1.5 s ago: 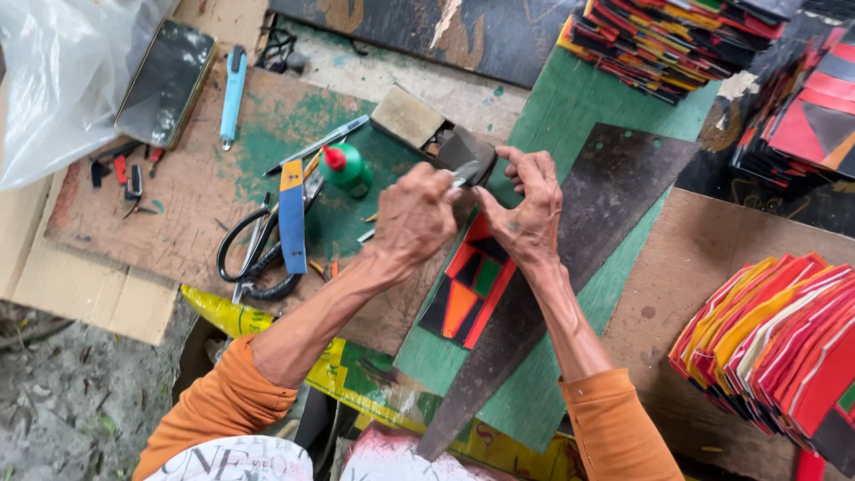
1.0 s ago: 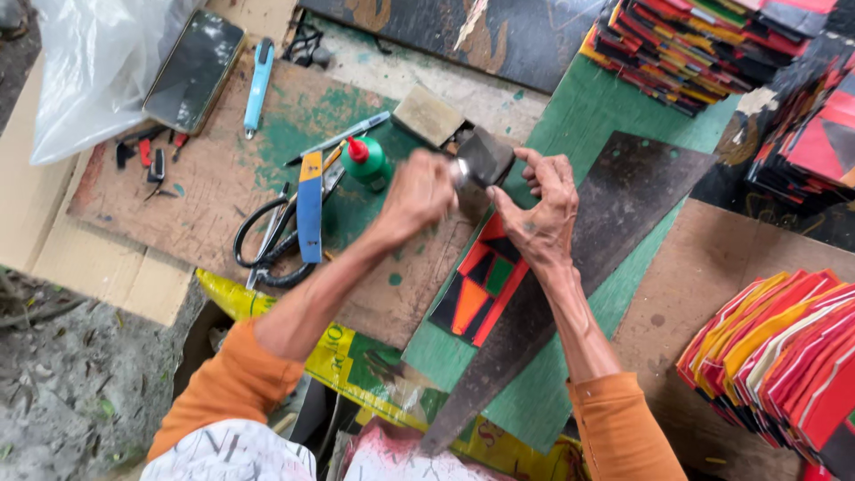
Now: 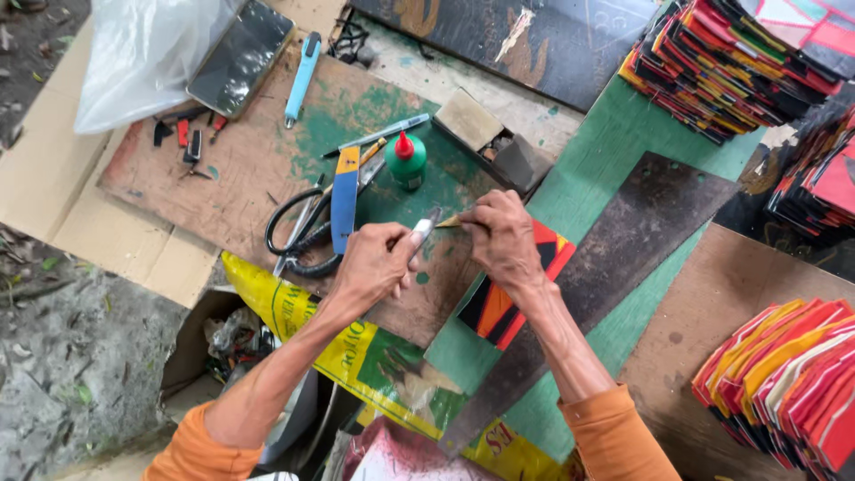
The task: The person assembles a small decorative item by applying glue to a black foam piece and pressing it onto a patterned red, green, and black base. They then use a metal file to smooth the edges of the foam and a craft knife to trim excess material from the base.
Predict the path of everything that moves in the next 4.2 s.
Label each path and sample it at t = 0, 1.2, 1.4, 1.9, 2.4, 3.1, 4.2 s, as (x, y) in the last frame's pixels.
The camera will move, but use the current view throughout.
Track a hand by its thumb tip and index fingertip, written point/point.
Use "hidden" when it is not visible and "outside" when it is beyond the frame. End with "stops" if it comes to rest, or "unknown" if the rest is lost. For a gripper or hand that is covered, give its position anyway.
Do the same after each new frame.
silver craft knife: (421, 232) (429, 239) (420, 245) (420, 240) (403, 374) (452, 402) (453, 400)
left hand: (419, 234)/(418, 253) (414, 260)/(428, 237) (412, 251)/(423, 235) (410, 242)/(406, 246) (431, 364)/(413, 377) (484, 405)/(478, 414) (487, 402)/(476, 410)
right hand: (464, 220)/(462, 214) (478, 224)/(481, 219) (478, 226)/(481, 221) (478, 228)/(480, 224) (592, 319)/(595, 303) (571, 312)/(592, 284) (576, 307)/(594, 284)

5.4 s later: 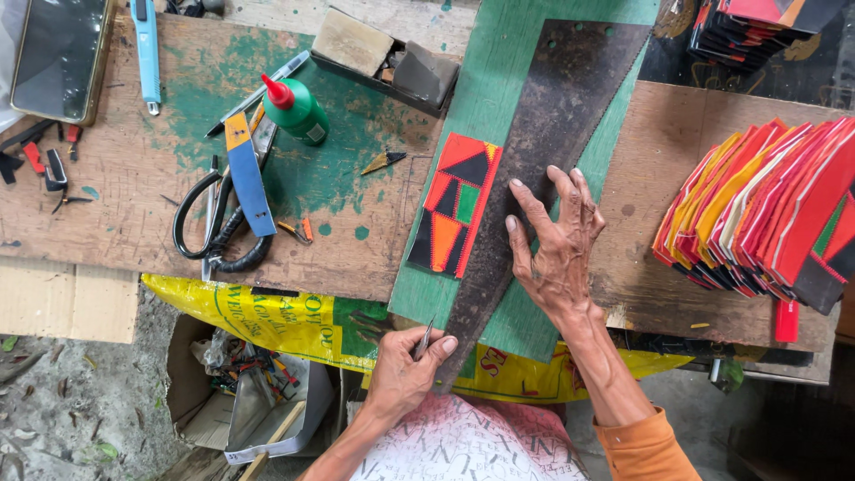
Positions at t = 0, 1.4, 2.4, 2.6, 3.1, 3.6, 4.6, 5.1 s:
silver craft knife: (421, 347) (421, 346) (415, 325) (412, 337) (379, 344) (432, 371) (455, 220) (469, 226)
left hand: (454, 339)/(448, 353) (453, 339)/(448, 353) (421, 288)/(436, 273) (416, 326)/(434, 283) (412, 309)/(408, 302) (450, 329)/(436, 324) (491, 184)/(488, 178) (501, 186)/(489, 188)
right hand: (513, 222)/(515, 186) (486, 256)/(514, 188) (487, 264)/(511, 184) (487, 264)/(511, 183) (486, 262)/(510, 182) stops

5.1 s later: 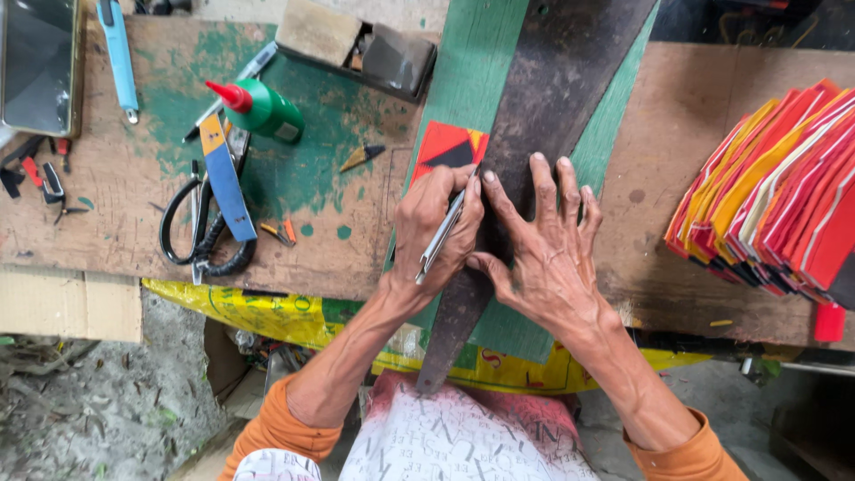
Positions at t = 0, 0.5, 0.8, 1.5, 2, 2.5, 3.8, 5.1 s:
silver craft knife: (442, 232) (449, 242) (450, 241) (425, 321) (424, 330) (430, 234) (455, 238) (427, 310)
left hand: (477, 186)/(465, 188) (483, 195)/(471, 194) (483, 195)/(470, 194) (455, 271)/(446, 273) (451, 279)/(444, 279) (470, 189)/(471, 177) (487, 190)/(475, 196) (460, 260)/(448, 265)

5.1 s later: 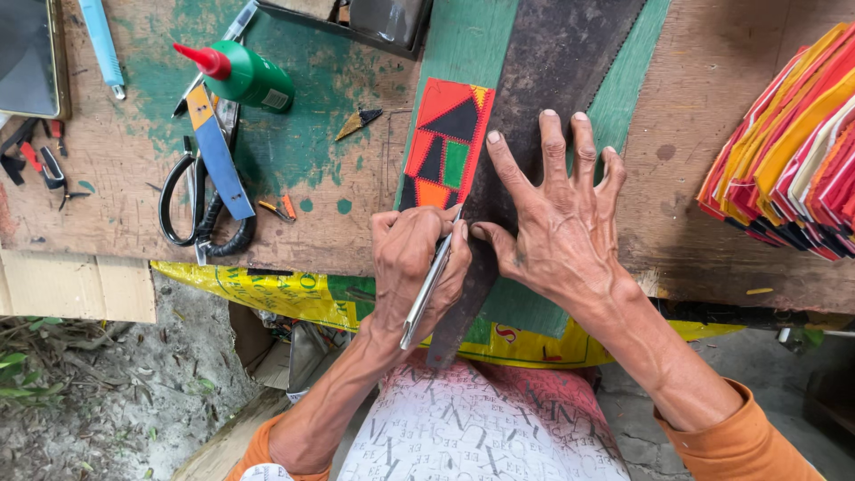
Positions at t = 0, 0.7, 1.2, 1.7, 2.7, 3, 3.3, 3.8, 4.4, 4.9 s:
silver craft knife: (429, 286) (434, 303) (425, 305) (429, 345) (426, 327) (431, 321) stops
left hand: (464, 231)/(450, 236) (460, 248)/(454, 230) (452, 252)/(445, 238) (438, 340)/(437, 321) (454, 323)/(448, 341) (456, 321)/(443, 344) (456, 318)/(440, 342) (458, 320)/(436, 342) (459, 324)/(443, 342) (459, 324)/(449, 341)
right hand: (486, 233)/(492, 139) (484, 234)/(493, 139) (482, 234)/(494, 139) (499, 196)/(496, 144) (494, 191)/(503, 134) (496, 191)/(505, 132) (494, 190)/(505, 132) (496, 191)/(508, 131) (499, 191)/(509, 132) (478, 233)/(505, 132)

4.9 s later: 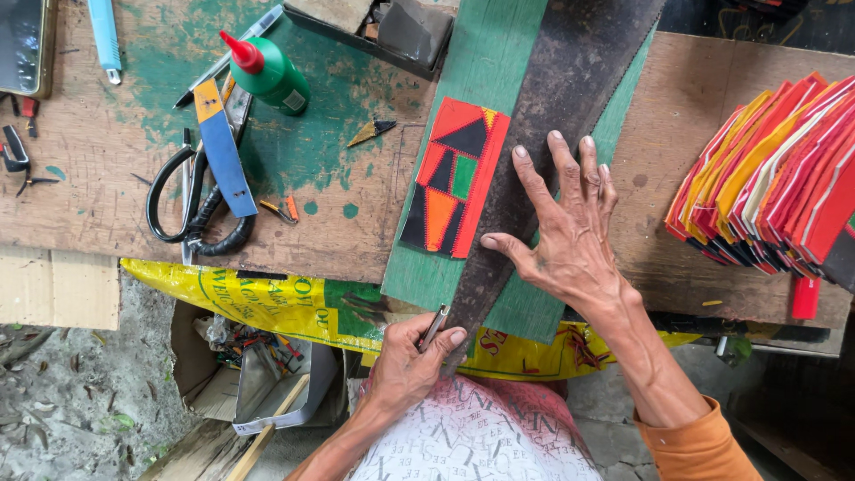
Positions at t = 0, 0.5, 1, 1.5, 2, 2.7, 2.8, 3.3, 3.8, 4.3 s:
silver craft knife: (433, 329) (338, 331) (397, 359) (416, 238) (453, 200) (457, 205) (463, 206) (468, 214) (447, 298) (447, 307)
left hand: (461, 333)/(449, 351) (378, 318)/(391, 290) (432, 311)/(430, 291) (460, 200)/(457, 181) (492, 165)/(487, 148) (495, 164)/(490, 149) (500, 165)/(494, 151) (501, 170)/(496, 154) (477, 243)/(476, 225) (474, 252)/(473, 238)

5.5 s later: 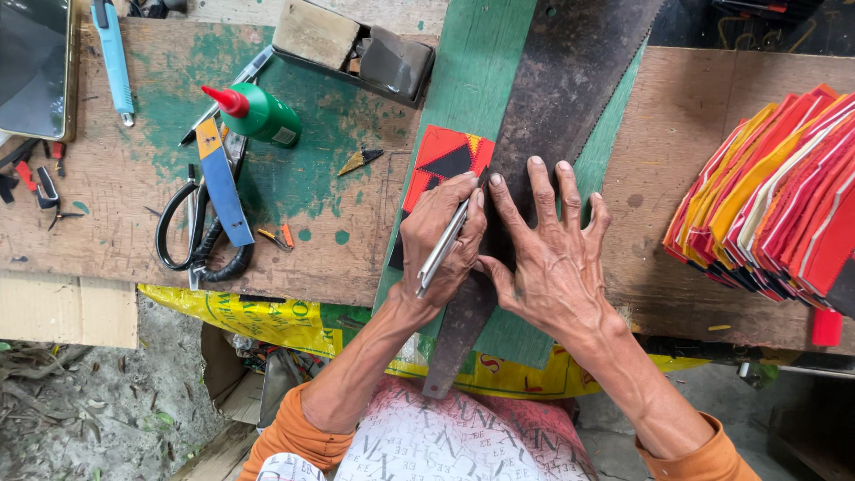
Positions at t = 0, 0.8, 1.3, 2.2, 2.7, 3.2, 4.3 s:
silver craft knife: (444, 243) (458, 252) (458, 268) (423, 324) (432, 342) (412, 273) (431, 345)
left hand: (479, 200)/(473, 182) (489, 206)/(482, 199) (479, 235)/(477, 210) (459, 274)/(455, 258) (458, 293)/(456, 278) (460, 254)/(452, 250) (454, 292)/(454, 274)

